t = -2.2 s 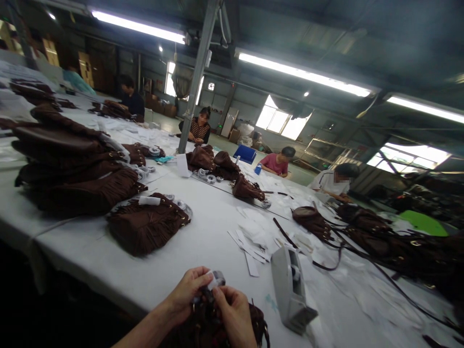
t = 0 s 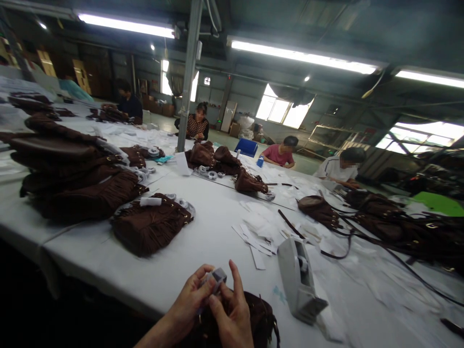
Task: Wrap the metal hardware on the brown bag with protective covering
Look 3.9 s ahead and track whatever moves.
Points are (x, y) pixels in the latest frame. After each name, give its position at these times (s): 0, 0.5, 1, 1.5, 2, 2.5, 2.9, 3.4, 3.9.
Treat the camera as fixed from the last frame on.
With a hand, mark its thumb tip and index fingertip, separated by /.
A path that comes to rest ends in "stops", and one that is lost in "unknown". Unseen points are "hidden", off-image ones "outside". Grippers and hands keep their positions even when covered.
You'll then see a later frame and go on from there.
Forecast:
brown bag: (231, 324) (236, 320) (240, 323) (231, 329) (228, 330) (233, 329) (236, 329) (230, 322) (235, 334)
white protective wrap strip: (218, 277) (220, 277) (228, 287) (219, 295) (230, 287) (233, 287) (235, 285) (230, 277) (235, 293)
left hand: (218, 277)/(217, 274) (218, 277)/(215, 267) (224, 282)/(219, 269) (226, 275)/(226, 285) (229, 277)/(230, 281) (230, 275)/(231, 286) (231, 274)/(231, 277) (212, 264)/(210, 256) (224, 287)/(226, 278)
right hand: (214, 293)/(232, 263) (212, 303)/(234, 270) (220, 301)/(239, 271) (234, 294)/(222, 279) (234, 293)/(227, 285) (237, 286)/(232, 275) (246, 281)/(242, 271) (252, 300)/(248, 285) (278, 328)/(278, 313)

